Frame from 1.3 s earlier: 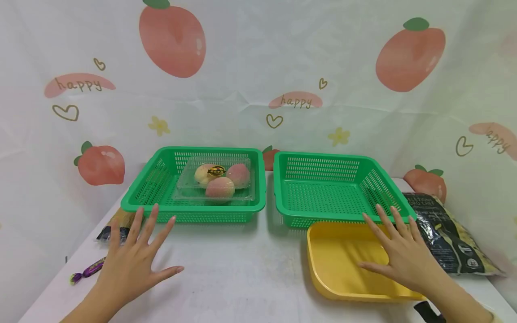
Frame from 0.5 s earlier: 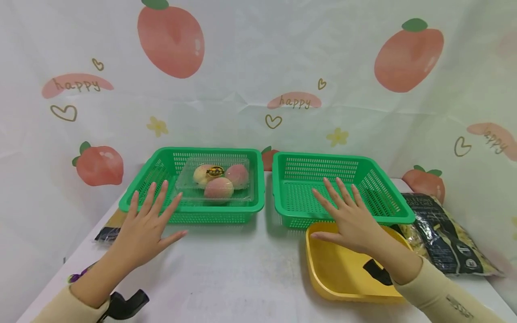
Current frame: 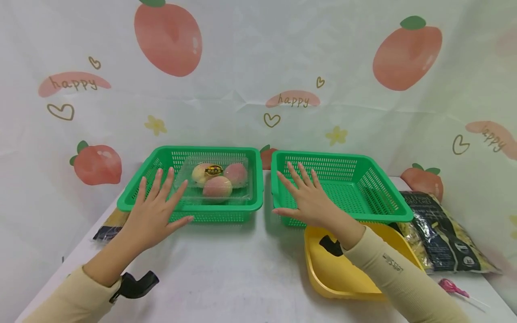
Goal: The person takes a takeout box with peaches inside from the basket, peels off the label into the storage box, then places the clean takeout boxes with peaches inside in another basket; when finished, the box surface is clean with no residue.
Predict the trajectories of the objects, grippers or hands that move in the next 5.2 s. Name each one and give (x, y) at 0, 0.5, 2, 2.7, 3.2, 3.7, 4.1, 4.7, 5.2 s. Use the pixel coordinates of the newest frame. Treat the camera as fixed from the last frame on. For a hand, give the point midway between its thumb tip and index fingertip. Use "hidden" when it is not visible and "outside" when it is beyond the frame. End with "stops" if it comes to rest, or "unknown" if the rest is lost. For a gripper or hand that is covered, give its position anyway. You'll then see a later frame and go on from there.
clear plastic takeout box of peaches: (213, 179) (213, 179) (213, 179) (213, 179) (214, 178) (213, 177) (210, 175) (197, 170) (193, 170)
black and gold label sticker: (213, 170) (213, 170) (213, 170) (213, 170) (214, 170) (214, 169) (210, 168) (196, 162) (192, 160)
left hand: (183, 202) (179, 185) (176, 155) (182, 169) (184, 168) (181, 165) (175, 161) (157, 157) (148, 159)
right hand: (274, 193) (251, 174) stops

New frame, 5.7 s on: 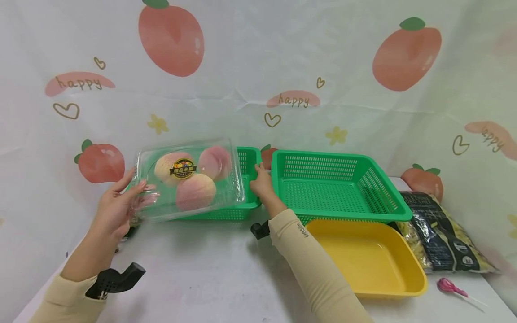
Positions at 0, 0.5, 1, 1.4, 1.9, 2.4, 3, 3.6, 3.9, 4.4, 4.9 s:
clear plastic takeout box of peaches: (188, 179) (182, 208) (186, 249) (191, 270) (201, 277) (210, 277) (232, 275) (254, 272) stops
black and gold label sticker: (183, 169) (178, 201) (183, 241) (190, 260) (200, 269) (210, 267) (233, 262) (254, 258) stops
left hand: (134, 175) (124, 206) (126, 242) (136, 258) (147, 263) (157, 264) (183, 259) (198, 257) (203, 242) (226, 228) (223, 230)
right hand: (253, 173) (253, 173) (253, 173) (253, 174) (252, 174) (254, 169) (259, 177) (254, 203) (246, 227) (242, 246) (244, 250)

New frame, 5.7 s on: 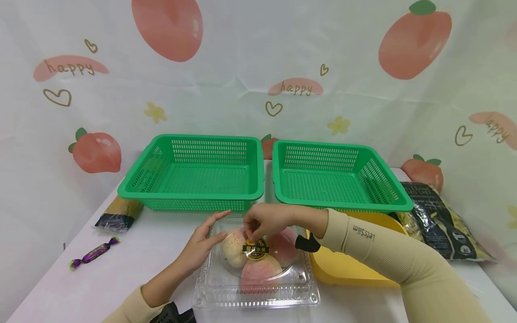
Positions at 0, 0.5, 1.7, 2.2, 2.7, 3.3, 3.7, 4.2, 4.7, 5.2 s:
black and gold label sticker: (256, 249) (256, 249) (255, 247) (252, 236) (280, 216) (313, 214) (333, 227) (342, 235) (343, 243) (343, 246)
right hand: (249, 244) (249, 242) (256, 241) (256, 229) (284, 211) (317, 213) (336, 224) (344, 231) (347, 239) (347, 240)

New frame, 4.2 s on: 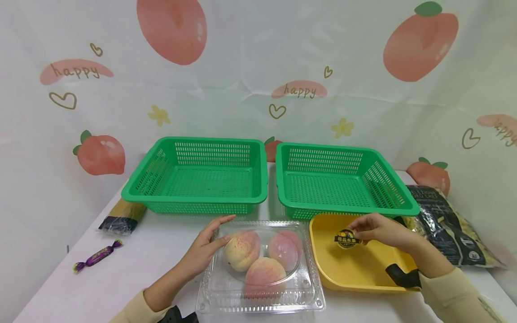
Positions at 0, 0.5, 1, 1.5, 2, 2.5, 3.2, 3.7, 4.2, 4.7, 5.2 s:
black and gold label sticker: (347, 240) (348, 247) stops
right hand: (349, 235) (351, 243) (352, 245) (356, 243) (365, 226) (377, 192) (379, 159) (394, 147) (386, 158) (386, 171) (386, 172)

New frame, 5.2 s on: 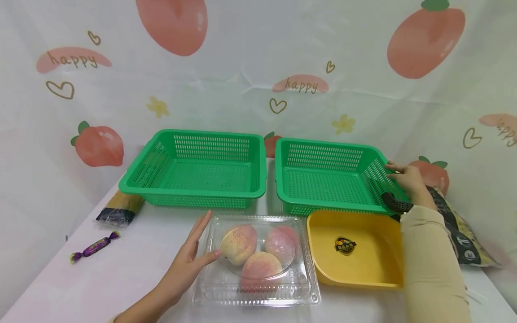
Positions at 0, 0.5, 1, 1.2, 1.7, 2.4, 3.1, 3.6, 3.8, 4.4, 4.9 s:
clear plastic takeout box of peaches: (257, 260) (257, 260) (257, 262) (256, 262) (252, 254) (270, 219) (301, 189) (308, 172) (315, 166) (320, 159) (326, 160)
left hand: (213, 231) (206, 250) (210, 254) (207, 252) (195, 242) (213, 204) (247, 180) (258, 163) (265, 159) (278, 149) (289, 147)

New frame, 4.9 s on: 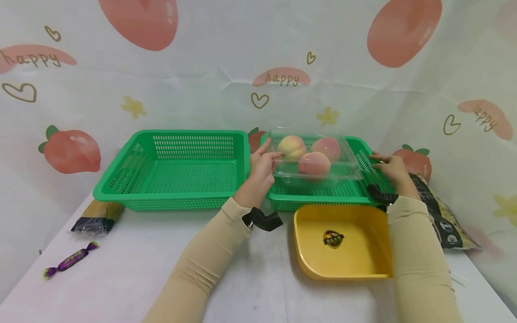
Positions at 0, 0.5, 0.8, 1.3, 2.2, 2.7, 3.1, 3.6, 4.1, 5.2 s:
clear plastic takeout box of peaches: (311, 155) (315, 157) (313, 160) (319, 164) (326, 170) stops
left hand: (273, 144) (281, 142) (283, 144) (291, 148) (295, 157) (295, 157) (297, 154) (303, 153) (298, 165) (220, 196)

